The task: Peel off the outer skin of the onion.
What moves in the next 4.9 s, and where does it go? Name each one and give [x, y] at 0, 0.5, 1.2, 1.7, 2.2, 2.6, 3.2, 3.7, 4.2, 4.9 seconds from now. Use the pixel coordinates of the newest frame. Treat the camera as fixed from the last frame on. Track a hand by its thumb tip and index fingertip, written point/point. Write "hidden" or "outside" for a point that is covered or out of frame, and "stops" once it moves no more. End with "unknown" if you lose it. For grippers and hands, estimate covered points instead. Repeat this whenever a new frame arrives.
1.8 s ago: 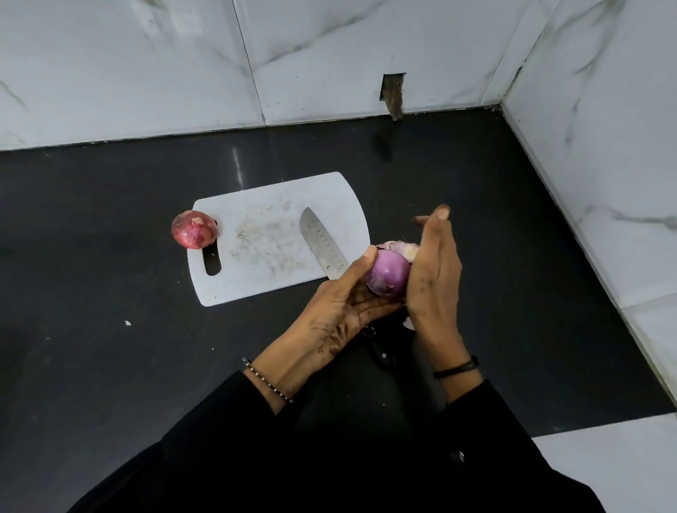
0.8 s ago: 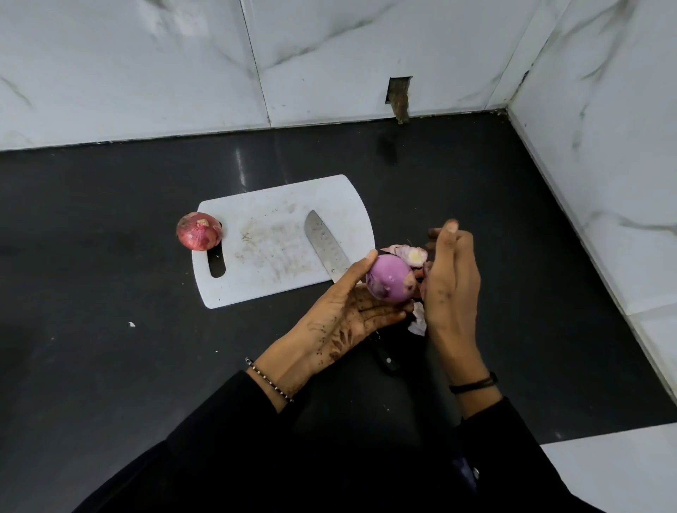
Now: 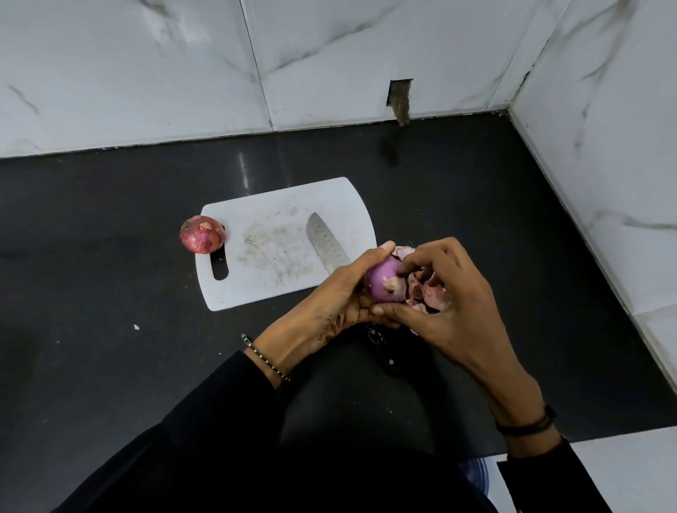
peeled purple onion: [386, 279] [385, 274] [376, 281] [374, 278] [381, 285] [386, 282] [392, 279] [384, 280] [380, 261] [388, 255]
left hand: [394, 244]/[417, 264] [389, 239]/[399, 267] [384, 243]/[391, 292] [379, 238]/[392, 287] [391, 249]/[413, 264] [391, 259]/[409, 271] [383, 251]/[405, 271] [373, 250]/[396, 275] [364, 234]/[391, 256] [371, 231]/[401, 253]
right hand: [380, 307]/[399, 273] [380, 299]/[411, 265] [397, 291]/[399, 278] [395, 302]/[403, 295] [395, 245]/[393, 211] [402, 217]/[402, 195] [457, 206]/[422, 207] [453, 219]/[431, 234] [407, 267]/[419, 257] [403, 281]/[409, 261]

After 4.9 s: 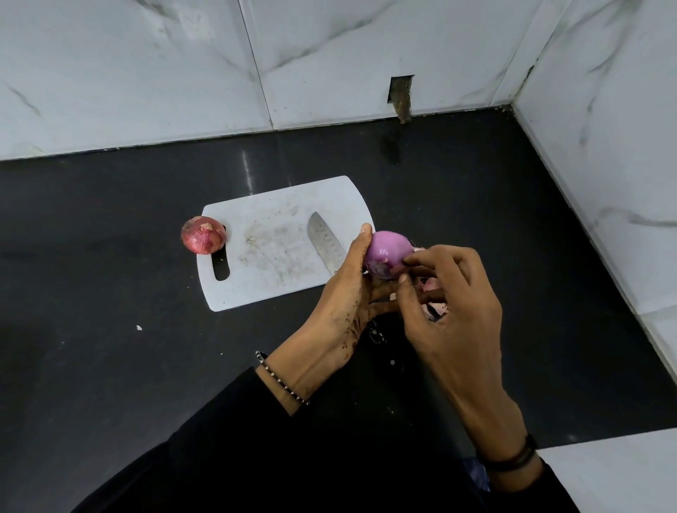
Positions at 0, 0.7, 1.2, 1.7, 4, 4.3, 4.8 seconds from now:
peeled purple onion: [388, 255] [387, 257] [388, 261] [392, 268] [387, 272] [389, 286] [395, 290]
left hand: [370, 231]/[401, 253] [367, 232]/[396, 257] [368, 237]/[380, 253] [393, 236]/[402, 259] [389, 263]/[387, 270] [411, 309]/[389, 287] [401, 321]/[402, 276]
right hand: [403, 282]/[409, 261] [398, 286]/[406, 273] [410, 291]/[414, 280] [416, 290]/[419, 277] [477, 186]/[416, 190] [410, 201]/[383, 222] [432, 201]/[403, 228]

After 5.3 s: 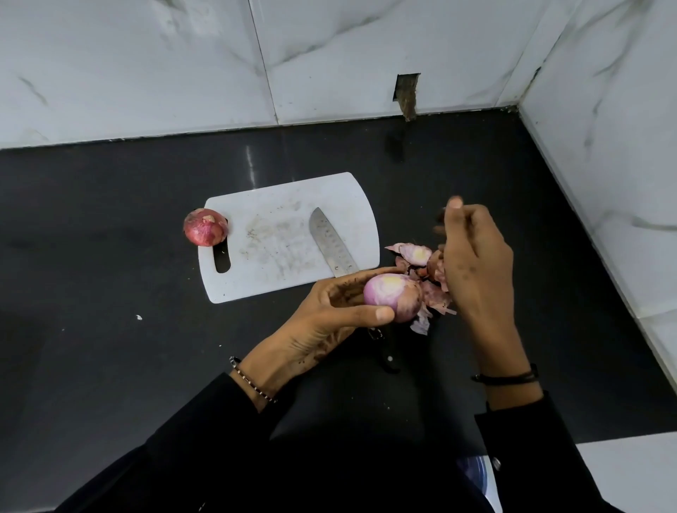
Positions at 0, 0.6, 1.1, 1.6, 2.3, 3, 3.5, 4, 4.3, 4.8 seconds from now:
peeled purple onion: [392, 297] [366, 262] [348, 264] [352, 268] [362, 283] [362, 293] [358, 297] [357, 279] [358, 264] [353, 261]
left hand: [395, 312]/[402, 277] [349, 267]/[380, 256] [341, 282]/[335, 282] [343, 293]/[370, 228] [344, 298]/[379, 243] [344, 307]/[374, 260] [340, 313]/[371, 269] [342, 288]/[369, 254] [345, 265]/[369, 238] [345, 263]/[368, 238]
right hand: [456, 200]/[438, 222] [429, 245]/[424, 242] [347, 296]/[375, 240] [351, 300]/[377, 240] [357, 328]/[388, 268] [357, 333]/[387, 292] [352, 335]/[384, 299] [352, 309]/[384, 290] [371, 281]/[384, 259] [384, 264]/[385, 256]

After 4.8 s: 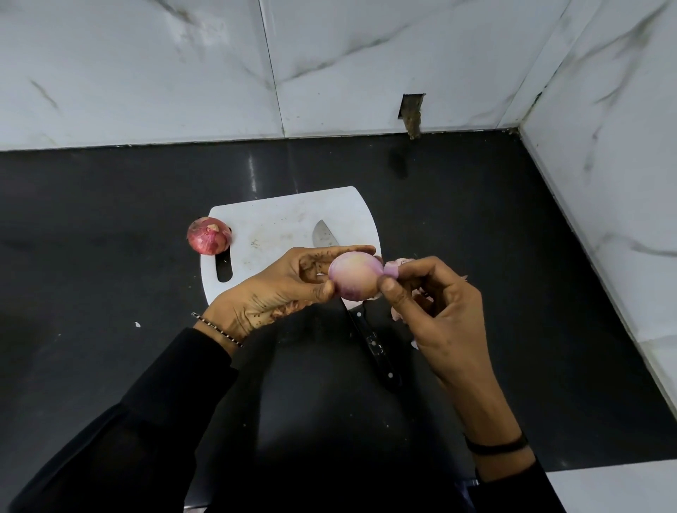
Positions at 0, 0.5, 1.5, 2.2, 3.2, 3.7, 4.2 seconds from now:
peeled purple onion: [357, 276] [365, 272] [332, 291] [356, 292] [362, 286] [382, 289] [408, 282]
left hand: [349, 279]/[371, 253] [363, 288]/[366, 251] [317, 290]/[334, 283] [335, 278]/[368, 285] [353, 283]/[386, 279] [374, 287]/[396, 277] [395, 279]/[413, 277]
right hand: [387, 281]/[389, 272] [391, 279]/[394, 274] [433, 295]/[437, 276] [360, 323]/[383, 291] [352, 310]/[391, 288] [373, 313]/[407, 288] [399, 308]/[430, 289]

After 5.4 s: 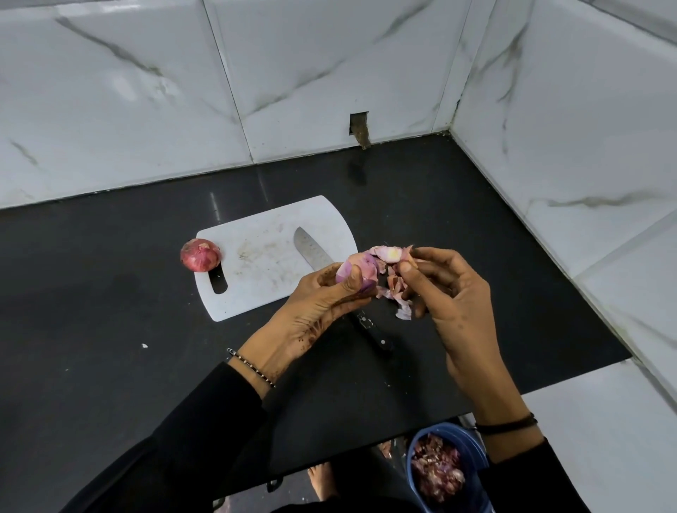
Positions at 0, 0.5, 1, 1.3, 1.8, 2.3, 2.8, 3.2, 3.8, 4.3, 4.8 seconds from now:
peeled purple onion: [358, 274] [356, 286] [354, 294] [354, 295] [343, 292] [351, 301] [366, 319] [367, 310] [367, 319] [352, 311] [336, 295]
left hand: [369, 277]/[366, 269] [357, 274]/[366, 281] [355, 285]/[364, 287] [353, 303]/[363, 295] [347, 299]/[353, 284] [381, 331]/[361, 292] [382, 355]/[381, 307] [378, 349]/[380, 287] [383, 359]/[373, 294] [369, 339]/[360, 281] [304, 276]/[356, 271]
right hand: [409, 267]/[412, 253] [378, 295]/[377, 264] [383, 276]/[381, 267] [410, 259]/[407, 253] [400, 270]/[401, 259] [394, 215]/[341, 236] [394, 224]/[348, 248] [436, 205]/[369, 232] [398, 218]/[346, 237] [380, 242]/[371, 249] [392, 235]/[378, 262]

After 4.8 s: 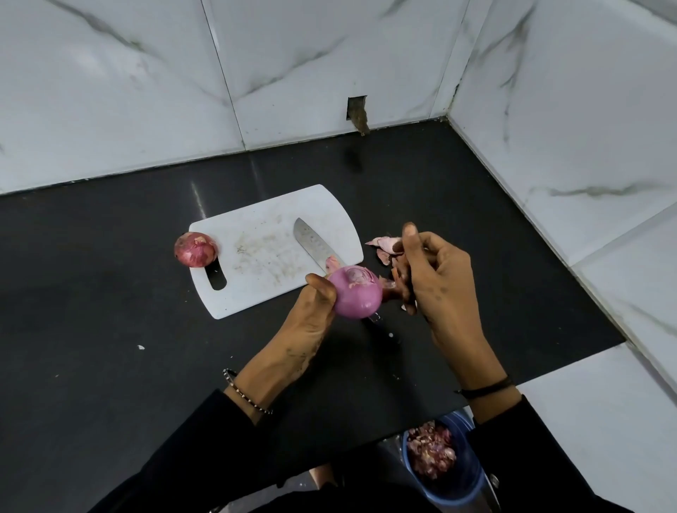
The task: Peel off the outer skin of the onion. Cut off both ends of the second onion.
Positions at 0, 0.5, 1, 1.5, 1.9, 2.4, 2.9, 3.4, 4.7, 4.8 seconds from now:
peeled purple onion: [354, 292] [356, 285] [360, 299] [368, 294] [373, 300] [377, 305] [345, 309] [263, 279] [257, 261] [256, 259]
left hand: [330, 276]/[369, 264] [332, 254]/[350, 248] [318, 249]/[357, 276] [408, 316]/[380, 280] [417, 312]/[385, 299] [415, 329]/[383, 305] [379, 323]/[344, 301] [288, 277]/[248, 289] [278, 262]/[238, 260] [275, 260]/[236, 256]
right hand: [409, 228]/[393, 256] [409, 231]/[406, 233] [396, 233]/[395, 243] [415, 239]/[406, 247] [380, 240]/[378, 247] [379, 241]/[379, 245] [374, 244]/[376, 249] [325, 262]/[344, 259] [365, 254]/[367, 250] [351, 259]/[353, 255]

